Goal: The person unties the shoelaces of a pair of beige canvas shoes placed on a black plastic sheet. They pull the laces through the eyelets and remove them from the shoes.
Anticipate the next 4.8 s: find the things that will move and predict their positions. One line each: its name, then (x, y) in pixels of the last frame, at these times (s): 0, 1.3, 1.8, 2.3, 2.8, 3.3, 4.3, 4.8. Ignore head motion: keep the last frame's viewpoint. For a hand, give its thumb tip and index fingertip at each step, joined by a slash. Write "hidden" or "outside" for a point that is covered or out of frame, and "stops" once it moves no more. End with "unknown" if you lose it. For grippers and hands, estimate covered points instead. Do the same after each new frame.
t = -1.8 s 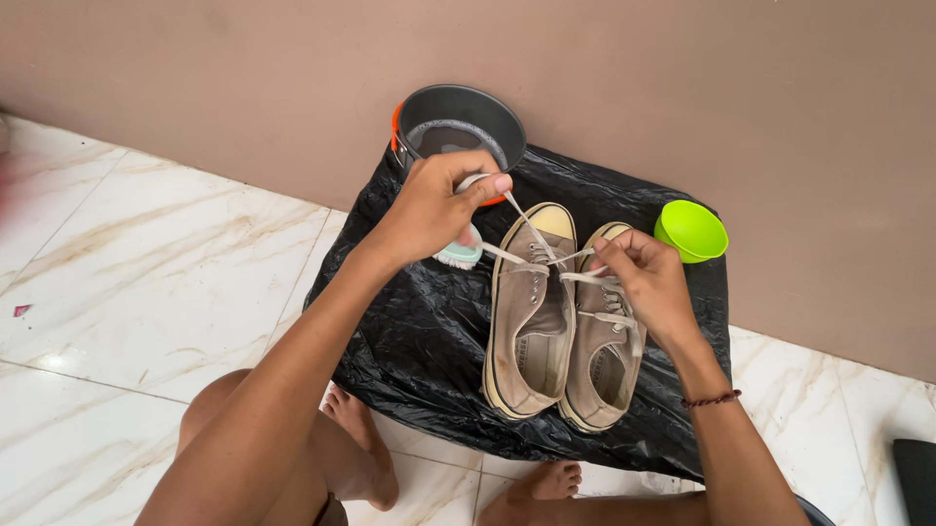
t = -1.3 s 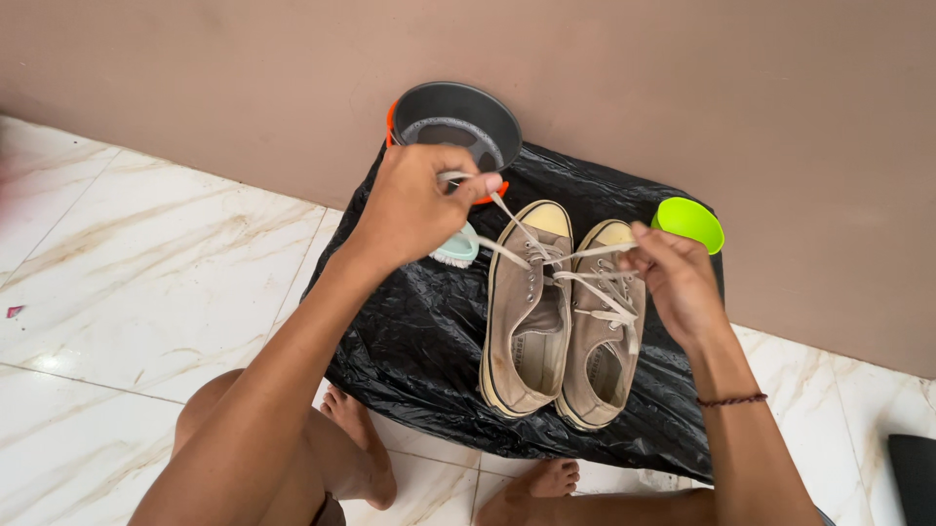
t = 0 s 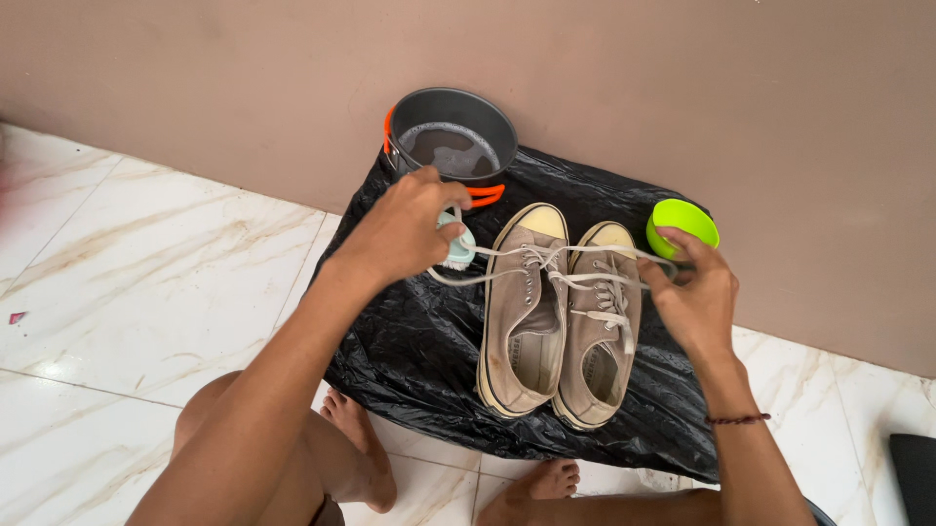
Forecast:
left hand: (455, 228)/(469, 211) (521, 276)/(515, 274) (535, 298)/(533, 280) (518, 299)/(524, 281) (531, 272)/(527, 265) (520, 220)/(533, 225) (517, 276)/(513, 283) (532, 275)/(531, 267)
right hand: (643, 264)/(661, 227) (620, 274)/(618, 260) (543, 308)/(534, 281) (562, 300)/(564, 300) (559, 306)/(562, 293) (564, 296)/(561, 261) (567, 288)/(554, 263) (572, 289)/(565, 267)

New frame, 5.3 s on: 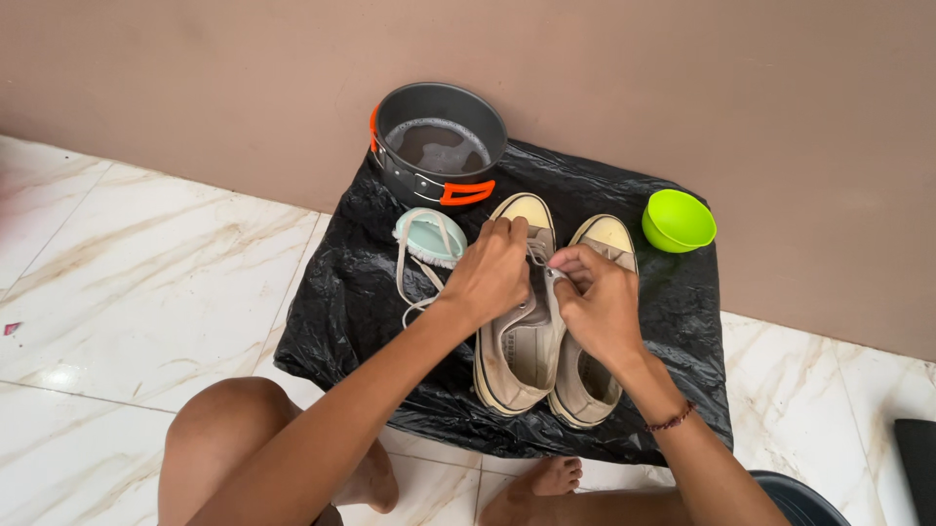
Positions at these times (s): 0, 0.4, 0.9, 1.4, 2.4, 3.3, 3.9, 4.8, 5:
off-white shoelace: (537, 254) (532, 252) (531, 251) (528, 247) (507, 247) (495, 250) stops
left hand: (516, 262)/(517, 246) (521, 257)/(518, 251) (517, 253)/(511, 260) (518, 230)/(524, 212) (484, 172)/(463, 208) (477, 170)/(450, 223) (440, 131)/(435, 229) (459, 309)/(456, 292) (478, 276)/(473, 262)
right hand: (562, 282)/(551, 265) (563, 281)/(553, 265) (561, 281)/(553, 266) (558, 282)/(550, 268) (558, 282)/(547, 272) (558, 282)/(548, 271) (560, 284)/(547, 274) (548, 264)/(540, 260) (546, 251)/(541, 247)

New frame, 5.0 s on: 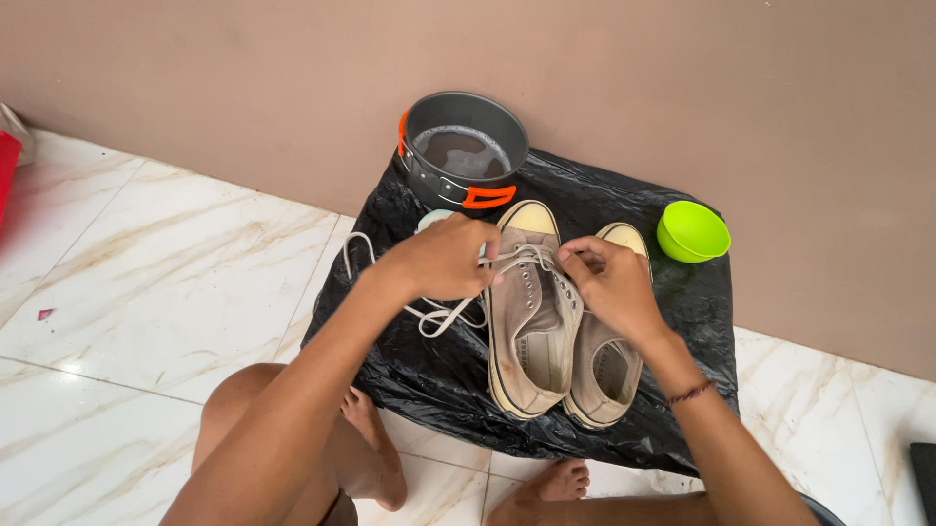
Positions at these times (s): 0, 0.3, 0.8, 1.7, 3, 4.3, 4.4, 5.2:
off-white shoelace: (509, 259) (535, 251) (537, 257) (557, 246) (559, 248) (555, 266) (556, 266) (552, 260)
left hand: (496, 277)/(491, 264) (536, 262)/(538, 243) (531, 276)/(535, 252) (550, 248)/(552, 255) (528, 241)/(532, 251) (528, 244)/(545, 244) (529, 256)/(531, 251) (531, 280)/(532, 255)
right hand: (562, 255)/(556, 252) (544, 272)/(544, 267) (557, 249)/(559, 239) (578, 244)/(573, 244) (685, 211)/(707, 219) (604, 278)/(620, 276) (587, 259)/(593, 261) (573, 295)/(585, 287)

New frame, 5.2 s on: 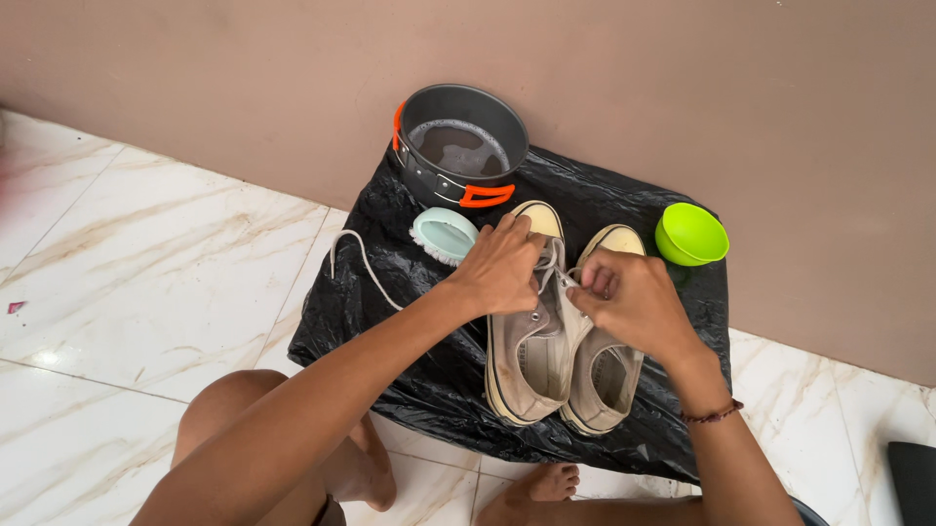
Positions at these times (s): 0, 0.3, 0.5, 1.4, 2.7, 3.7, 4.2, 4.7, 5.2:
off-white shoelace: (551, 263) (549, 269) (547, 268) (544, 280) (532, 282) (545, 245) (554, 240) (562, 252) (557, 278)
left hand: (529, 283)/(531, 257) (518, 264)/(536, 251) (528, 259)/(546, 240) (559, 266)/(536, 276) (582, 237)/(580, 243) (575, 177)/(581, 198) (539, 259)/(548, 260) (533, 278)/(537, 261) (537, 280)/(544, 288)
right hand: (573, 300)/(585, 292) (575, 298)/(577, 284) (579, 297)/(577, 286) (577, 297)/(575, 290) (546, 282)/(554, 281) (534, 269)/(533, 242) (638, 198)/(625, 193) (701, 231)/(682, 252) (636, 259)/(621, 241)

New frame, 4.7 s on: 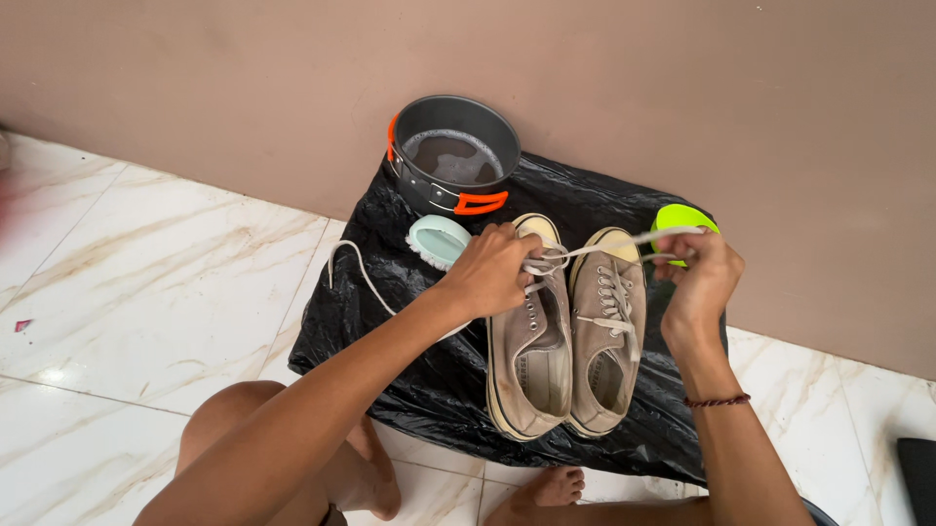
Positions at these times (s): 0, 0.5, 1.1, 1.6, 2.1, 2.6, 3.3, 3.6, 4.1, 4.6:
off-white shoelace: (556, 256) (551, 282) (532, 286) (540, 289) (534, 282) (529, 285) (532, 289) (535, 288) stops
left hand: (528, 282)/(531, 265) (531, 284)/(539, 292) (550, 378)/(561, 397) (542, 298)/(533, 278) (523, 303)/(522, 275) (524, 311)/(512, 286) (531, 270)/(523, 277) (531, 269)/(539, 270) (540, 262)/(534, 270) (536, 258)/(527, 266)
right hand: (691, 230)/(674, 252) (628, 260)/(613, 243) (555, 278)/(543, 270) (552, 290)/(565, 299) (554, 283)/(581, 302) (549, 275)/(548, 264) (548, 263)/(552, 261) (547, 262)/(552, 255) (548, 275)/(549, 253) (554, 262)/(554, 253)

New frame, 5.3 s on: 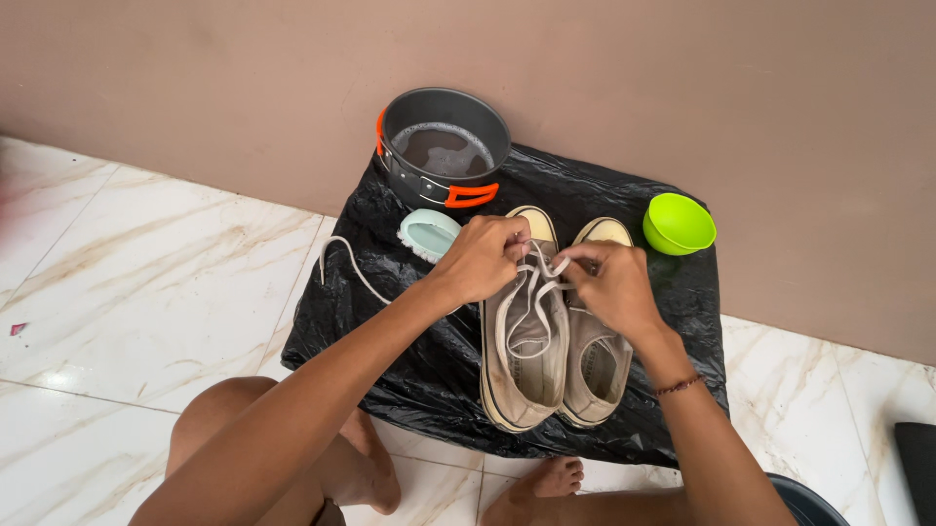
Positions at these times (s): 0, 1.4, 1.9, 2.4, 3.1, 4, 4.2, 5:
right hand: (559, 264)/(556, 257) (547, 271)/(538, 260) (642, 215)/(640, 212) (555, 269)/(553, 261) (592, 255)/(591, 238) (540, 259)/(539, 258) (541, 251)/(535, 245) (580, 219)/(579, 212)

